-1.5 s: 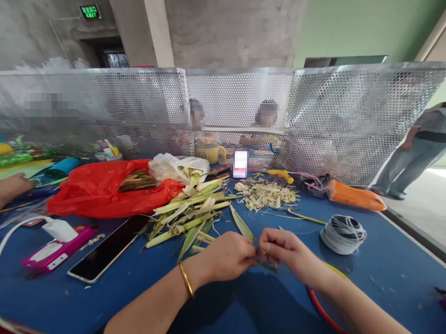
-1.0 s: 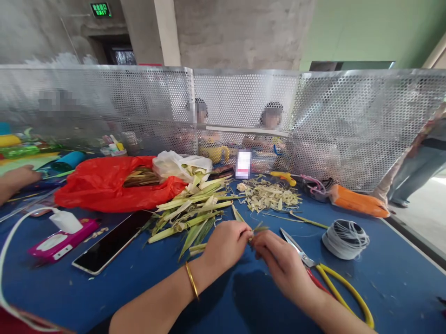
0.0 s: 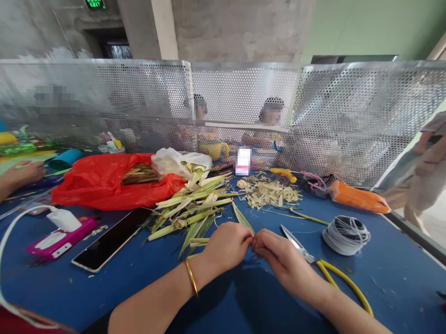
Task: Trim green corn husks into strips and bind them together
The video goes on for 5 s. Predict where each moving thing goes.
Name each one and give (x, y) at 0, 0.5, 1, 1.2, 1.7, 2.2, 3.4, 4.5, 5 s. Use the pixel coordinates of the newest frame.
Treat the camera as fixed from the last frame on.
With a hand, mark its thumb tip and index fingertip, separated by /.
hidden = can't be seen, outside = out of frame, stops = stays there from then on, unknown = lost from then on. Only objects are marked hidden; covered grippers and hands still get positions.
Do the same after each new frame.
bundle of green corn husk strips: (251, 241) (234, 252) (254, 231) (256, 231) (244, 284) (238, 297) (232, 304) stops
left hand: (250, 240)/(253, 250) (261, 226)/(260, 238) (254, 230)/(259, 235) (256, 232)/(260, 237) (253, 236)/(253, 244) (245, 238)/(244, 245) (257, 264)/(258, 264) (255, 258)/(255, 262) (257, 261)/(254, 262)
right hand: (258, 245)/(260, 258) (270, 227)/(269, 233) (267, 234)/(262, 242) (266, 232)/(264, 244) (264, 236)/(268, 247) (256, 248)/(257, 256) (252, 243)/(254, 251) (269, 261)/(268, 265) (254, 244)/(252, 242)

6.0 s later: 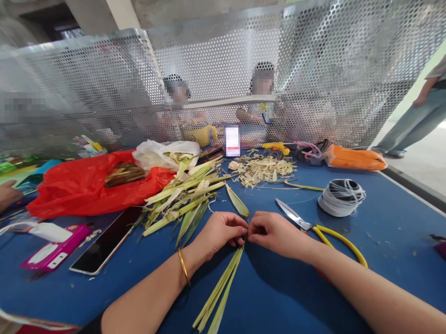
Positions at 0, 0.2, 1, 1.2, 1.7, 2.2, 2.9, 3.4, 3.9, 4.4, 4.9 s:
bundle of green corn husk strips: (228, 277) (227, 275) (219, 280) (221, 276) (228, 272) (229, 272) (231, 273) (238, 274) (238, 276) (239, 272) (239, 265)
left hand: (248, 231)/(248, 229) (249, 231)/(247, 228) (242, 226)/(242, 230) (245, 226)/(244, 230) (245, 224)/(247, 225) (245, 223)/(248, 226) (246, 222)/(248, 225) (245, 221)/(248, 223) (245, 220)/(247, 222) (241, 219)/(243, 223) (233, 223)/(233, 229)
right hand: (252, 236)/(254, 241) (253, 224)/(250, 220) (252, 226)/(243, 221) (251, 225)/(242, 221) (250, 225)/(251, 228) (250, 226)/(244, 224) (249, 225)/(245, 225) (252, 219)/(252, 224) (250, 224)/(247, 224) (256, 226)/(256, 228) (263, 233)/(264, 234)

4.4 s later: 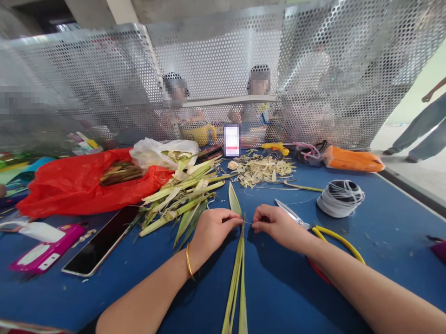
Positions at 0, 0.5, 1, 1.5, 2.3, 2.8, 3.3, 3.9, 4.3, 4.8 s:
bundle of green corn husk strips: (238, 274) (239, 266) (238, 269) (238, 268) (235, 268) (235, 277) (229, 276) (230, 275) (238, 278) (222, 266)
left hand: (241, 220)/(243, 223) (233, 223)/(232, 229) (237, 218)/(231, 226) (246, 216)/(239, 225) (246, 214)/(241, 228) (253, 234)/(252, 236) (252, 225)/(247, 226) (250, 227)/(245, 224) (253, 233)/(248, 228) (249, 231)/(247, 226)
right hand: (256, 226)/(256, 229) (262, 233)/(263, 234) (246, 228)/(254, 231) (250, 230)/(254, 233) (249, 231)/(256, 233) (247, 222)/(244, 224) (250, 226)/(249, 230) (250, 231)/(252, 235) (255, 228)/(238, 215) (254, 228)/(249, 232)

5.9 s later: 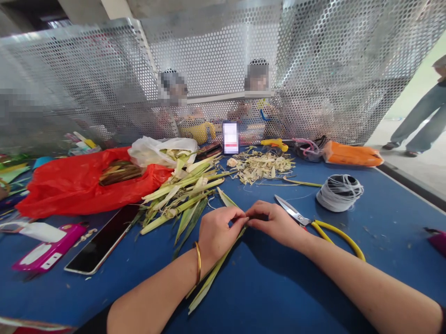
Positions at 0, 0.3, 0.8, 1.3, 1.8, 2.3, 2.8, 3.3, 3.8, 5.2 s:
bundle of green corn husk strips: (220, 265) (221, 263) (221, 262) (224, 259) (224, 257) (225, 253) (220, 258) (224, 260) (232, 261) (215, 240)
left hand: (244, 218)/(246, 221) (244, 217)/(245, 222) (243, 217)/(244, 221) (245, 218)/(246, 222) (244, 217)/(246, 221) (237, 221)/(238, 227) (235, 221)/(234, 227) (244, 212)/(241, 218) (244, 217)/(241, 221) (242, 206)/(246, 213)
right hand: (248, 222)/(244, 222) (249, 219)/(249, 222) (248, 215)/(247, 217) (249, 213)/(251, 220) (248, 215)/(247, 220) (256, 205)/(259, 213) (248, 214)/(250, 226) (248, 212)/(252, 222) (244, 216)/(253, 228) (249, 215)/(252, 225)

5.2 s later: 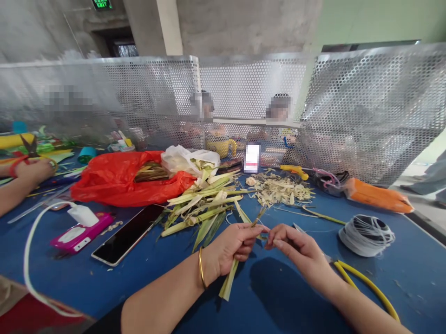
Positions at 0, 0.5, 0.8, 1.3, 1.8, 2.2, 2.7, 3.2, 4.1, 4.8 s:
bundle of green corn husk strips: (237, 258) (232, 237) (237, 226) (236, 198) (236, 201) (243, 211) (238, 221) (239, 232) (251, 249) (302, 212)
scissors with red and yellow handles: (337, 268) (326, 265) (329, 263) (288, 226) (278, 243) (283, 241) (295, 233) (292, 240) (297, 246) (297, 246)
left hand: (268, 229)/(268, 236) (261, 222)/(254, 226) (265, 216)/(261, 220) (251, 197)/(250, 200) (243, 200)/(241, 208) (250, 210)/(247, 219) (263, 215)/(258, 219) (270, 221)/(261, 222) (259, 209)/(275, 220) (275, 234)/(281, 232)
right hand: (275, 239)/(276, 251) (322, 274)/(322, 267) (350, 291)/(330, 256) (301, 226)/(281, 222) (294, 221)/(261, 239) (286, 220)/(263, 238) (291, 234)/(297, 231) (294, 242)/(291, 238) (300, 217)/(298, 212) (292, 224)/(289, 225)

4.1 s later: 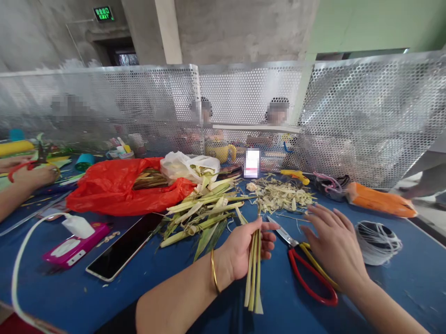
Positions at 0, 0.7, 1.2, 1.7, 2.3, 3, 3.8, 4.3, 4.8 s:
bundle of green corn husk strips: (255, 260) (306, 220) (286, 232) (287, 235) (283, 257) (281, 246) (282, 232) (276, 236) (275, 239)
left hand: (262, 217)/(278, 228) (280, 244)/(286, 241) (292, 264)/(300, 269) (281, 253)/(297, 266) (292, 261)/(299, 277) (281, 243)/(288, 250) (276, 240)/(290, 247) (272, 237)/(283, 239) (267, 231)/(275, 236)
right hand: (304, 225)/(302, 220) (297, 233)/(294, 234) (288, 233)/(286, 235) (288, 231)/(287, 237) (281, 237)/(281, 244) (282, 253)/(276, 251) (288, 246)/(282, 244) (285, 253)/(279, 255) (288, 250)/(280, 242)

